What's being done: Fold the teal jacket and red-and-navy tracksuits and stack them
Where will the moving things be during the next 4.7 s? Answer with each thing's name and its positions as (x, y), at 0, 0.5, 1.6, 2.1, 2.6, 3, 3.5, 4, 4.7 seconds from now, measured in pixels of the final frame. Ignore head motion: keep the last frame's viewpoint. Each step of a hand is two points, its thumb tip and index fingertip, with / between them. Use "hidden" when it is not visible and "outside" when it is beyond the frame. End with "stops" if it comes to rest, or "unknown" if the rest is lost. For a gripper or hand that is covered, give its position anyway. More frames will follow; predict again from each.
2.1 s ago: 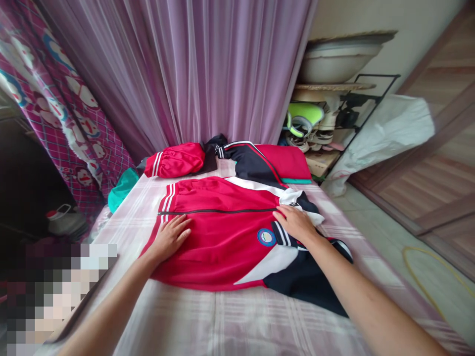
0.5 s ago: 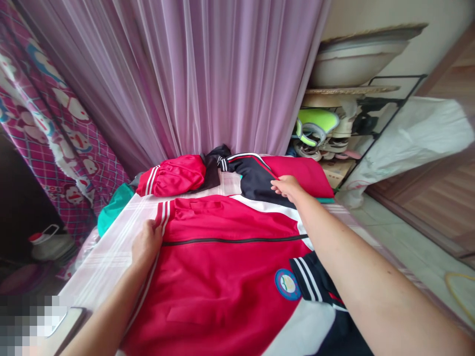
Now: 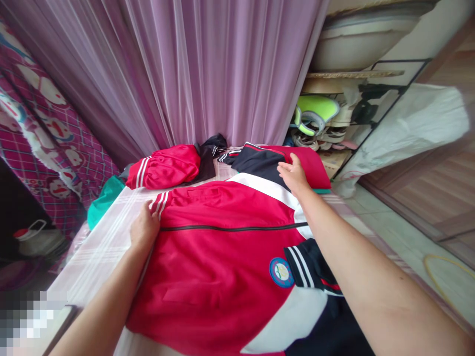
red-and-navy zip-up track jacket: (237, 239) (241, 239) (240, 260) (239, 268) (239, 258) (240, 245) (243, 257) (246, 270) (242, 257)
left hand: (157, 211)/(152, 203) (173, 261)/(173, 241) (144, 328)/(149, 325) outside/(142, 348) (203, 295)/(200, 265) (200, 294)/(198, 265) (200, 292)/(204, 268) stops
right hand: (276, 168)/(286, 155) (265, 234)/(264, 217) (248, 347)/(254, 349) outside (274, 304)/(265, 292) (323, 276)/(319, 266) (340, 234)/(334, 234) (340, 189)/(328, 193) (319, 301)/(310, 284)

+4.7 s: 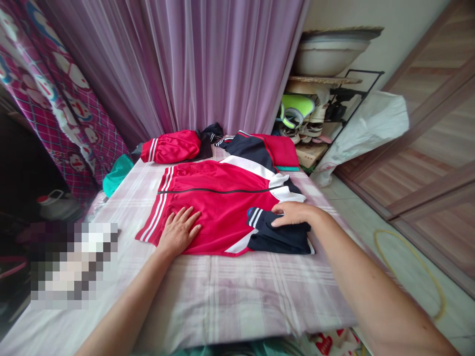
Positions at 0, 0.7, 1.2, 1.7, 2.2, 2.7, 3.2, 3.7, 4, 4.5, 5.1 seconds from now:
left hand: (200, 224)/(201, 212) (199, 224)/(200, 212) (199, 225)/(199, 212) (199, 226)/(200, 212) (192, 220)/(194, 209) (166, 178)/(163, 183) (171, 177)/(167, 178) (165, 174)/(158, 170) (169, 175)/(165, 170) (169, 176)/(169, 176) (170, 175)/(170, 177)
right hand: (274, 223)/(272, 218) (285, 210)/(293, 214) (298, 206)/(297, 202) (288, 189)/(293, 187) (265, 197)/(263, 187) (265, 197)/(263, 188) (264, 198)/(263, 189) (263, 199)/(260, 190) (263, 167)/(267, 159) (260, 142)/(264, 137) (228, 177)/(226, 171)

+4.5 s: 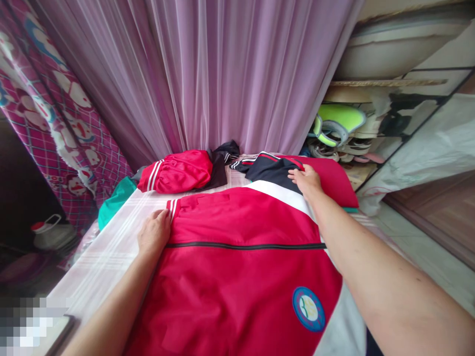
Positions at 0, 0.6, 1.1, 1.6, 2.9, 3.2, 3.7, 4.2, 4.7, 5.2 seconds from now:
red-and-navy zip-up track jacket: (252, 259) (251, 258) (251, 259) (251, 271) (259, 250) (258, 250) (262, 270) (255, 268) stops
left hand: (170, 214)/(171, 211) (171, 214)/(172, 212) (173, 222)/(172, 215) (181, 297)/(183, 266) (155, 256)/(152, 248) (143, 275)/(146, 263) (137, 284)/(137, 280) (126, 297)/(126, 293) (137, 287)/(132, 279) (138, 289)/(133, 282)
right hand: (295, 168)/(299, 160) (249, 216)/(246, 205) (275, 264)/(266, 242) (337, 322)/(326, 308) unknown

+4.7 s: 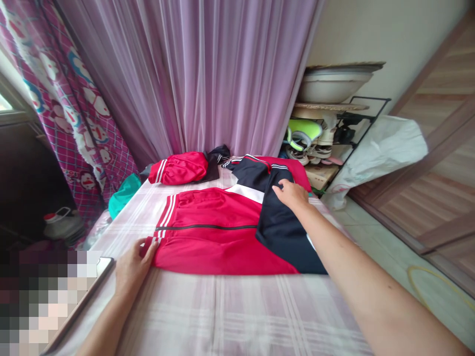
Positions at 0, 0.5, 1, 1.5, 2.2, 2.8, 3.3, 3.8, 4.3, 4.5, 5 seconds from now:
left hand: (157, 241)/(151, 240) (158, 242)/(151, 242) (157, 242)/(151, 242) (154, 241)/(149, 238) (183, 246)/(188, 236) (182, 231)/(178, 233) (218, 247)/(218, 233) (218, 248)/(216, 232) (216, 246)/(215, 234) (223, 227)/(221, 226) (277, 196)/(285, 192)
right hand: (275, 186)/(281, 184) (278, 168)/(281, 164) (260, 197)/(259, 187) (286, 239)/(283, 228) (294, 246)/(290, 234) (295, 248)/(292, 236) (296, 248)/(291, 236) (267, 255)/(261, 242) (297, 225)/(288, 225) (299, 226)/(291, 227) (306, 225)/(298, 229)

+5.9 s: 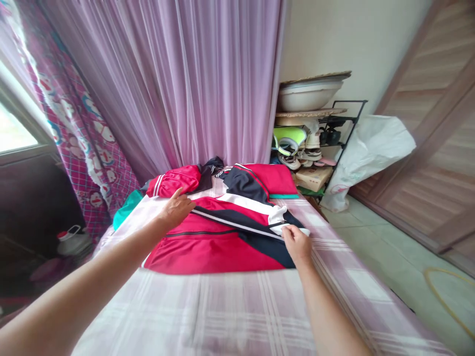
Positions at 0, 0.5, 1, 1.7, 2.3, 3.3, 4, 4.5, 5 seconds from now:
left hand: (188, 206)/(191, 210) (178, 240)/(182, 241) (174, 259)/(181, 259) (203, 244)/(200, 231) (203, 245)/(200, 230) (203, 247)/(200, 231) (199, 241)/(199, 230) (177, 208)/(177, 206) (161, 224)/(171, 222)
right hand: (282, 227)/(280, 230) (291, 244)/(281, 241) (300, 254)/(292, 255) (226, 240)/(228, 228) (261, 195)/(263, 189) (231, 207)/(227, 203) (248, 172)/(253, 168) (248, 169)/(250, 171) (263, 212)/(265, 215)

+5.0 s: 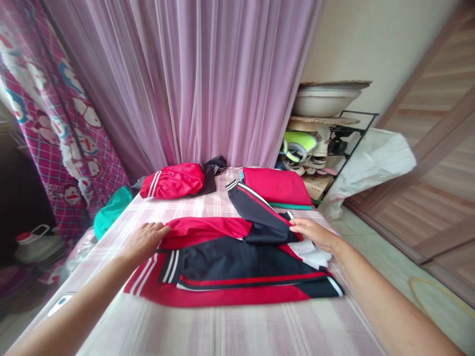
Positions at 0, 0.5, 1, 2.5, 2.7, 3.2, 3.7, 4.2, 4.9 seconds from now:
left hand: (159, 236)/(172, 233) (162, 239)/(169, 235) (172, 239)/(176, 242) (193, 230)/(193, 221) (193, 229)/(193, 221) (193, 229)/(193, 221) (193, 229)/(193, 220) (193, 229)/(193, 219) (176, 223)/(175, 224)
right hand: (286, 229)/(286, 231) (290, 235)/(288, 235) (299, 234)/(295, 231) (257, 209)/(253, 210) (280, 254)/(275, 259) (280, 223)/(283, 216) (297, 229)/(294, 224) (268, 225)/(270, 215) (270, 226)/(270, 216)

